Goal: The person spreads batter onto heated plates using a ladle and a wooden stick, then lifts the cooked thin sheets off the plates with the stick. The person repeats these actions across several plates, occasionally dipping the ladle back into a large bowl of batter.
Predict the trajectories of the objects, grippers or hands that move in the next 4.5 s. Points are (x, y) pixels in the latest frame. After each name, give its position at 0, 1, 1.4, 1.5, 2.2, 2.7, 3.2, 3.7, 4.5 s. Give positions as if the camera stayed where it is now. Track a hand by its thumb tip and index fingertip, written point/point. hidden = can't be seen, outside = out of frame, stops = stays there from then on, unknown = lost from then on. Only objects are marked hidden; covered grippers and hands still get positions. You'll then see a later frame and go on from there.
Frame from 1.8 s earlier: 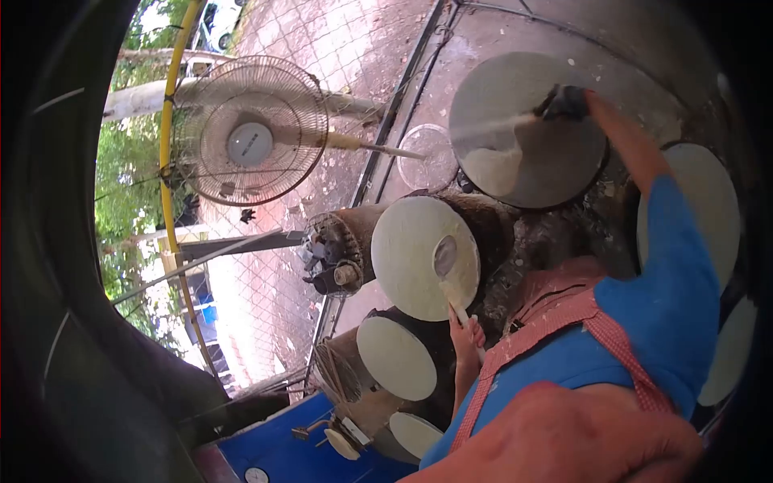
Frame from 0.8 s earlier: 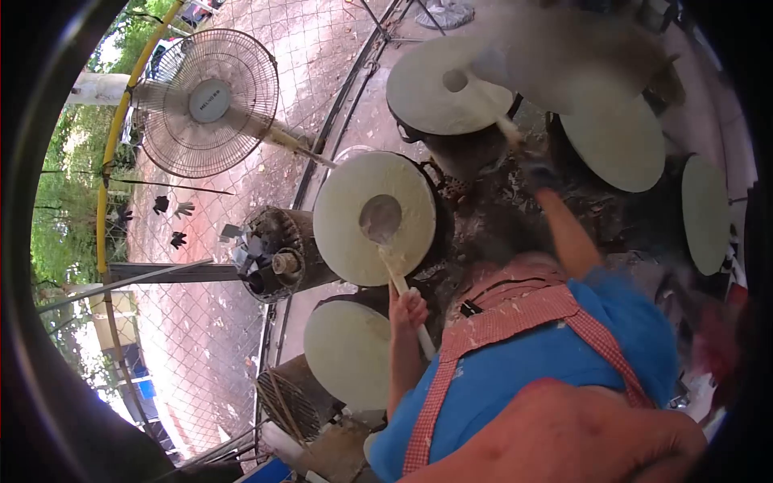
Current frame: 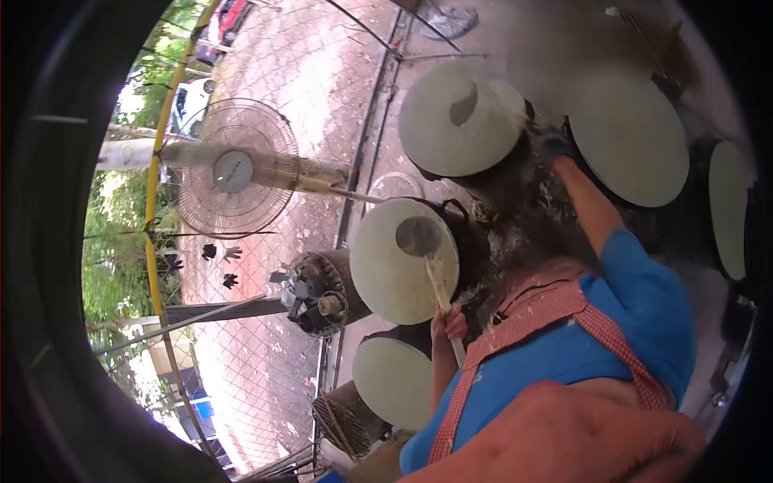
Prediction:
metal ladle with pale handle: (436, 280) (433, 287) (434, 272) (430, 257) (449, 189) (454, 284) (530, 421) (557, 465) (578, 477)
long flat wooden stick: (513, 111) (491, 135) (491, 106) (490, 122) (496, 159) (475, 207) (464, 340) (500, 447) outside
left hand: (437, 305)/(450, 312) (437, 303)/(438, 313) (432, 286)/(435, 295) (430, 270)/(433, 279) (459, 188)/(458, 196) (464, 287)/(471, 296) (534, 420)/(539, 421) (562, 463)/(567, 464) (584, 474)/(594, 474)
right hand: (539, 150)/(541, 146) (531, 169)/(530, 160) (528, 115)/(524, 107) (529, 129)/(523, 124) (549, 189)/(543, 180) (539, 218)/(534, 203) (504, 310)/(498, 305) (517, 427)/(510, 418) (493, 480)/(487, 482)

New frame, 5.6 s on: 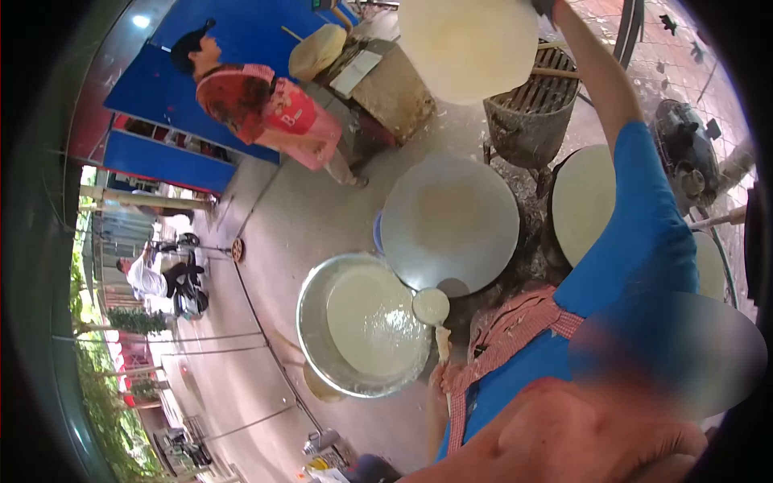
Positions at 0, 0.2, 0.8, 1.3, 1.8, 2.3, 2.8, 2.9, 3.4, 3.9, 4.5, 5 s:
metal ladle with pale handle: (442, 342) (441, 337) (393, 360) (382, 364) (258, 416) (307, 414) (391, 372) (410, 354) (427, 226) (360, 225) (386, 318) (391, 316)
long flat wooden stick: hidden hidden (411, 167) (376, 340) (307, 347) (373, 356) (461, 350) (491, 326) (501, 236) (486, 206) (480, 222) (462, 218)
thin round cooked sheet: (469, 42) (508, 53) (520, 76) stops
left hand: (441, 365)/(444, 373) (441, 356)/(444, 359) (400, 375)/(399, 366) (384, 357)/(384, 361) (266, 419)/(268, 417) (305, 412)/(305, 423) (390, 366)/(389, 373) (410, 353)/(408, 361) (437, 235)/(432, 227) (381, 247)/(357, 229) (393, 343)/(380, 323) (402, 343)/(386, 323)
right hand: outside (564, 52)/(563, 56) (465, 175)/(467, 167) (392, 327)/(394, 317) (357, 355)/(351, 338) (414, 352)/(415, 345) (514, 368)/(519, 358) (549, 359)/(557, 349) (536, 273)/(532, 259) (504, 239)/(506, 230) (496, 256)/(493, 247) (500, 240)/(498, 233)

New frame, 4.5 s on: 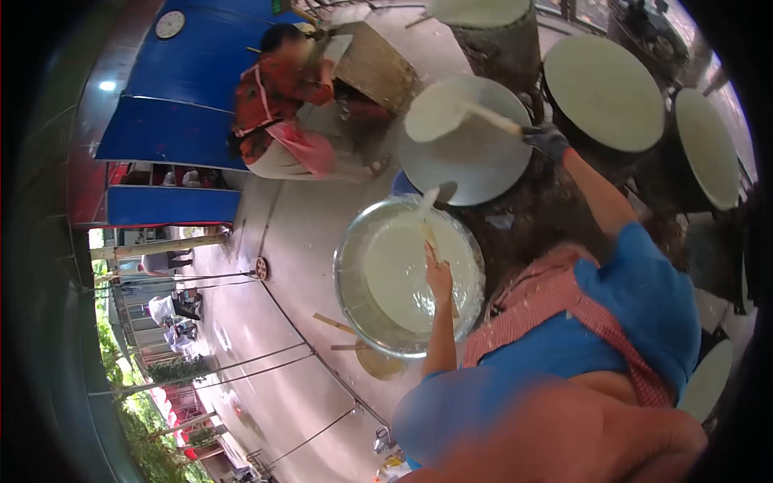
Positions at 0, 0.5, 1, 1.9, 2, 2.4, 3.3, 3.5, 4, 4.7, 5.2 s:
metal ladle with pale handle: (430, 239) (435, 237) (441, 244) (462, 297) (463, 299) (471, 306) (445, 342) (433, 371) (461, 350) (499, 293) (473, 310)
long flat wooden stick: (489, 116) (472, 119) (466, 137) (478, 150) (456, 125) (480, 144) (480, 217) (530, 179) (503, 181) (492, 89) (518, 117)
left hand: (445, 267)/(425, 246) (455, 263)/(432, 244) (462, 265)/(438, 250) (489, 305)/(462, 306) (490, 305)/(462, 307) (498, 314)/(471, 315) (458, 360)/(457, 354) (452, 393)/(455, 394) (471, 370)/(475, 368) (505, 315)/(510, 314) (476, 326)/(479, 334)
right hand: (516, 142)/(510, 137) (514, 127)/(509, 123) (511, 124)/(511, 126) (490, 108)/(494, 114) (482, 105)/(486, 111) (490, 100)/(496, 106) (531, 242)/(527, 233) (554, 221)/(552, 215) (537, 195)/(535, 193) (521, 108)/(527, 108) (541, 153)/(540, 154)

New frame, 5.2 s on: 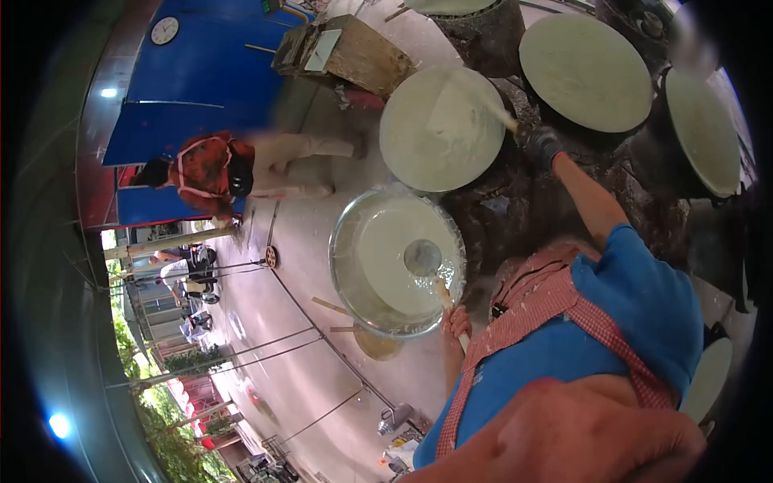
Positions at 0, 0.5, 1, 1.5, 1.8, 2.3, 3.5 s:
metal ladle with pale handle: (443, 295) (434, 284) (422, 200) (447, 238) (485, 247) (631, 256) (629, 249)
long flat wooden stick: (489, 104) (470, 106) (503, 114) (487, 186) (536, 205) (734, 241) (675, 153)
left hand: (446, 310)/(450, 318) (434, 291)/(436, 287) (427, 201)/(429, 208) (451, 245)/(456, 255) (485, 259)/(496, 245) (621, 261)/(634, 261) (621, 260)/(632, 258)
right hand: (514, 138)/(514, 139) (506, 113)/(503, 105) (545, 145)/(545, 140) (546, 219)/(543, 204) (580, 247)/(586, 231) (713, 290)/(717, 287) (706, 202)/(709, 185)

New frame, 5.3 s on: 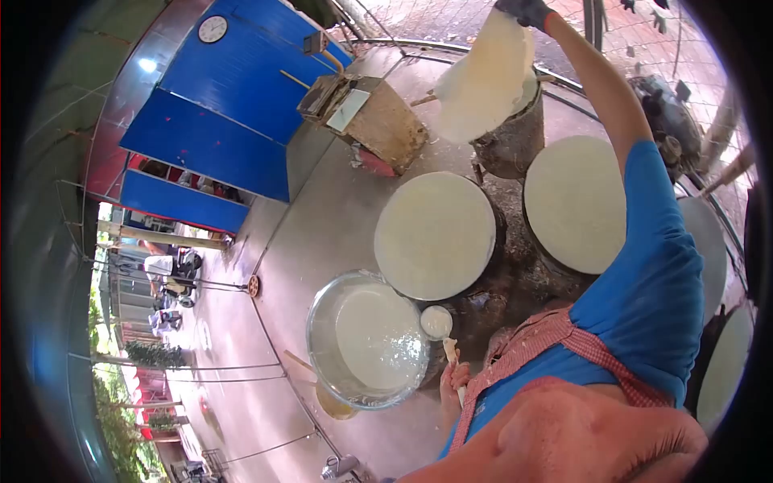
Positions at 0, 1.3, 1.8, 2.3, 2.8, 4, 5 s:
metal ladle with pale handle: (449, 351) (365, 373) (374, 382) (216, 423) (314, 408) (701, 245) (626, 266)
long flat wooden stick: hidden (378, 282) (408, 351) (262, 344) (394, 370) (718, 327) (706, 312)
left hand: (452, 361)/(457, 354) (377, 382)/(373, 375) (376, 379)/(374, 383) (230, 429)/(227, 426) (316, 411)/(316, 418) (691, 261)/(701, 240) (610, 291)/(620, 265)
right hand: (514, 18)/(511, 13) (403, 262)/(401, 252) (432, 346)/(437, 335) (322, 348)/(314, 333) (449, 386)/(451, 377) (702, 367)/(705, 359) (691, 321)/(692, 317)

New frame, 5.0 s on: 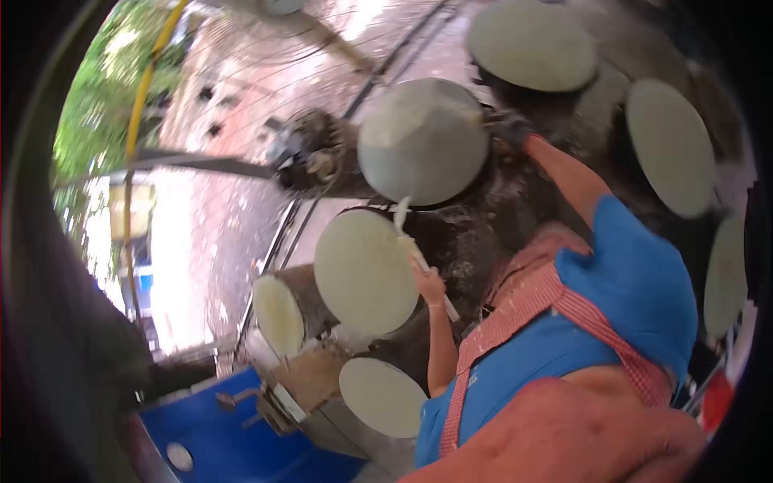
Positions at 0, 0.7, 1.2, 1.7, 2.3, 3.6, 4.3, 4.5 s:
metal ladle with pale handle: (413, 251) (424, 255) (460, 281) (467, 298) (475, 311) (459, 374) (479, 315) (484, 306)
long flat wooden stick: (465, 117) (434, 119) (409, 128) (424, 151) (458, 146) (453, 201) (475, 172) (485, 119)
left hand: (434, 271)/(412, 258) (454, 271)/(426, 264) (484, 290)/(458, 286) (494, 302)/(468, 304) (501, 310)/(475, 315) (472, 393)/(485, 396) (485, 335)/(493, 346) (491, 320)/(501, 333)
right hand: (475, 142)/(472, 139) (467, 107)/(466, 108) (441, 103)/(441, 107) (463, 115)/(453, 119) (482, 89)/(476, 95) (503, 210)/(500, 205) (506, 174)/(503, 165) (499, 134)/(502, 128)

